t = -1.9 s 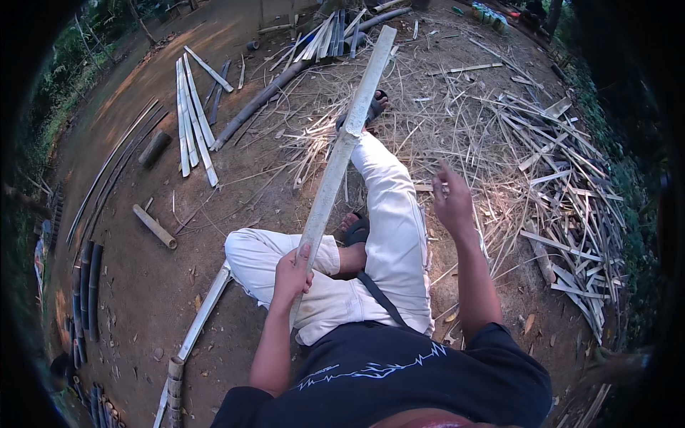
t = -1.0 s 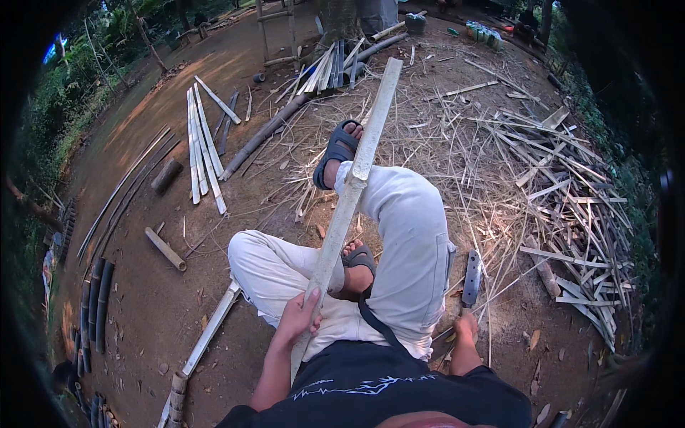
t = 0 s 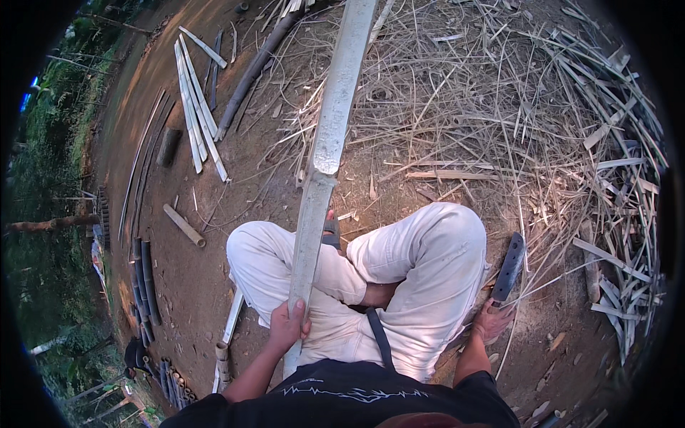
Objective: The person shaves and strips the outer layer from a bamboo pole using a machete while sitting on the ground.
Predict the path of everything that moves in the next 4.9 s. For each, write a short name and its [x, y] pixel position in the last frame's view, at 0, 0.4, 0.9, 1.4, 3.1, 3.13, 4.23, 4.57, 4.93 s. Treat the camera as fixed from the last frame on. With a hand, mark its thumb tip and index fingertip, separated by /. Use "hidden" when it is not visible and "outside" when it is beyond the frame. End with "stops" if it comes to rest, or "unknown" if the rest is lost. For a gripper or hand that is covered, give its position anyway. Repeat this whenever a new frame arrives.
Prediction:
long split bamboo strip: [319, 187] [345, 205] [321, 199] [338, 213] [353, 182] [350, 185] [343, 213] stops
machete with holed blade and wooden handle: [505, 280] [508, 283] [499, 276] [504, 276] [417, 235] [382, 248] [359, 150] [358, 153] [347, 151]
left hand: [299, 301]/[306, 313] [315, 317]/[319, 332] [297, 304]/[303, 317] [307, 319]/[315, 327] [306, 338]/[313, 352] [305, 339]/[312, 354] [313, 343]/[322, 359] stops
right hand: [494, 300]/[515, 305] [493, 304]/[515, 309] [486, 295]/[506, 302] [492, 295]/[512, 303] [426, 288]/[447, 278] [411, 296]/[429, 284] [417, 177]/[418, 170] [409, 174]/[410, 167] [395, 170]/[397, 164]

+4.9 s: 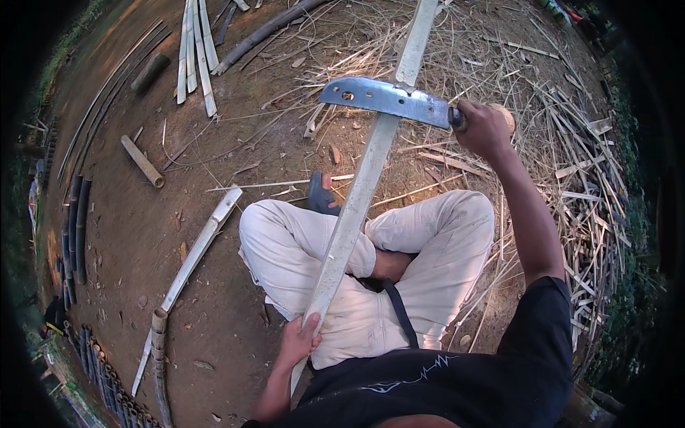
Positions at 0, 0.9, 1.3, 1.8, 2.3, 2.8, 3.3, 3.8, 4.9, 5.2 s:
long split bamboo strip: [372, 163] [360, 153] [380, 147] [369, 149] [333, 192] [329, 189] [327, 179] [344, 189] [329, 231] [314, 216]
machete with holed blade and wooden handle: [411, 104] [415, 95] [353, 251] [378, 176] [418, 50] [352, 189] [342, 230] [370, 195] [459, 77] [428, 115]
left hand: [318, 308]/[318, 327] [294, 332]/[297, 343] [305, 327]/[302, 332] [295, 344]/[296, 352] [279, 357]/[285, 365] [276, 345]/[274, 347] [334, 238]/[328, 236] [335, 270]/[332, 263] [323, 312]/[317, 306] [305, 310]/[314, 301]
right hand: [450, 132]/[454, 128] [463, 116]/[467, 110] [409, 215]/[409, 213] [438, 160]/[439, 155] [452, 83]/[456, 81] [402, 196]/[404, 183] [396, 225]/[398, 216] [428, 171]/[426, 167] [460, 119]/[465, 121] [423, 156]/[428, 156]

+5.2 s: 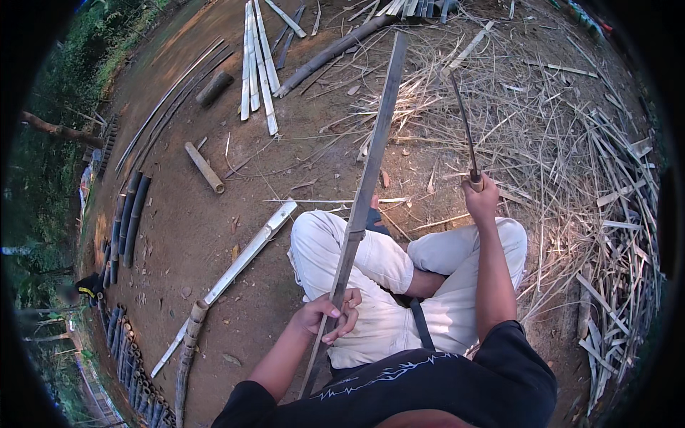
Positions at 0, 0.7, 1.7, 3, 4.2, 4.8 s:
long split bamboo strip: [355, 228] [393, 229] [384, 202] [381, 213] stops
machete with holed blade and wooden handle: [469, 141] [446, 148] [420, 170] [400, 252] [402, 252] [436, 145]
left hand: [336, 310]/[346, 305] [372, 270]/[388, 273] [351, 296]/[358, 311] [376, 290]/[366, 294] [376, 286]/[366, 301] [375, 284]/[366, 302]
right hand: [464, 181]/[469, 181] [409, 192]/[419, 193] [445, 218]/[456, 209] [432, 239]/[440, 228] [440, 239]/[442, 229] [458, 180]/[466, 175]

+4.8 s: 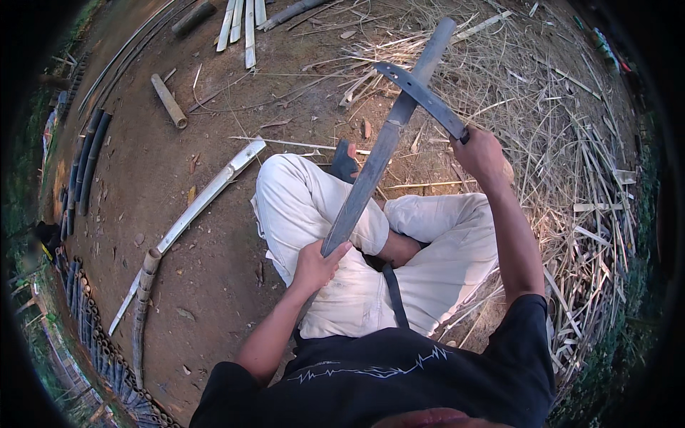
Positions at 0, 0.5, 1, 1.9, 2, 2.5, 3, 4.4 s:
long split bamboo strip: [376, 164] [379, 159] [377, 174] [389, 167] stops
machete with holed blade and wooden handle: [437, 108] [397, 182] [440, 126] [463, 149] stops
left hand: [350, 246]/[337, 264] [351, 248]/[338, 261] [351, 251]/[337, 266] [303, 117]/[313, 117] [320, 116]/[331, 118] [290, 180]/[272, 158] [474, 290]/[497, 261] outside
right hand: [453, 149]/[462, 145] [443, 175]/[446, 166] [463, 157]/[472, 157] [287, 353]/[245, 317] [303, 284]/[272, 243] [487, 181]/[493, 185] [437, 184]/[442, 187] [537, 30]/[533, 30]

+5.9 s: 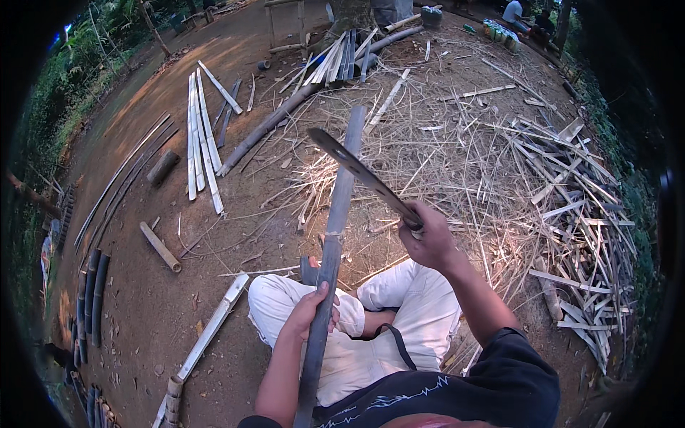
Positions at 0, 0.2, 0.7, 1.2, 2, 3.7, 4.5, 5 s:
long split bamboo strip: [331, 259] [332, 261] [340, 268] [341, 283] [338, 286] [335, 264] [332, 285] [342, 285]
machete with holed blade and wooden handle: [377, 186] [354, 271] [367, 259] [367, 271] [367, 282] [364, 213] [392, 268] [338, 333]
left hand: [323, 282]/[335, 303] [325, 282]/[339, 302] [340, 283]/[349, 298] [341, 290]/[351, 305] [338, 296]/[348, 311] [333, 348]/[333, 359] [331, 333]/[335, 341] [335, 350]/[334, 343]
right hand: [399, 230]/[400, 211] [389, 279]/[370, 257] [399, 269]/[378, 252] [398, 264]/[375, 250] [396, 268]/[372, 256] [388, 195]/[366, 185] [420, 281]/[408, 260] [367, 330]/[348, 320]

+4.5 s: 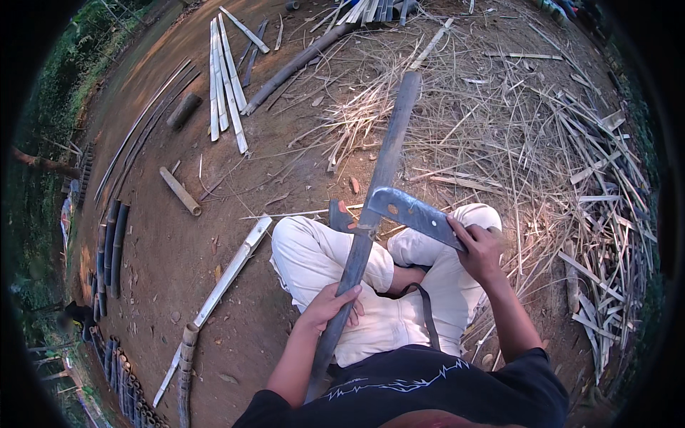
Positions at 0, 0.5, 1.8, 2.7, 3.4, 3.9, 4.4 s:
long split bamboo strip: [365, 235] [373, 235] [383, 236] [385, 230] [377, 239] [362, 202] [361, 211]
machete with holed blade and wooden handle: [430, 223] [366, 289] [408, 205] [414, 199] [452, 102] [430, 210] [427, 215]
left hand: [357, 287]/[360, 296] [358, 304]/[358, 297] [379, 289]/[368, 284] [366, 320]/[363, 315] [344, 344]/[336, 337] [337, 304]/[337, 309] [335, 295]/[333, 286]
right hand: [457, 241]/[449, 217] [396, 288]/[379, 276] [442, 218]/[427, 197] [451, 192]/[431, 172] [470, 131]/[464, 109] [443, 213]/[437, 195] [436, 216]/[436, 210]

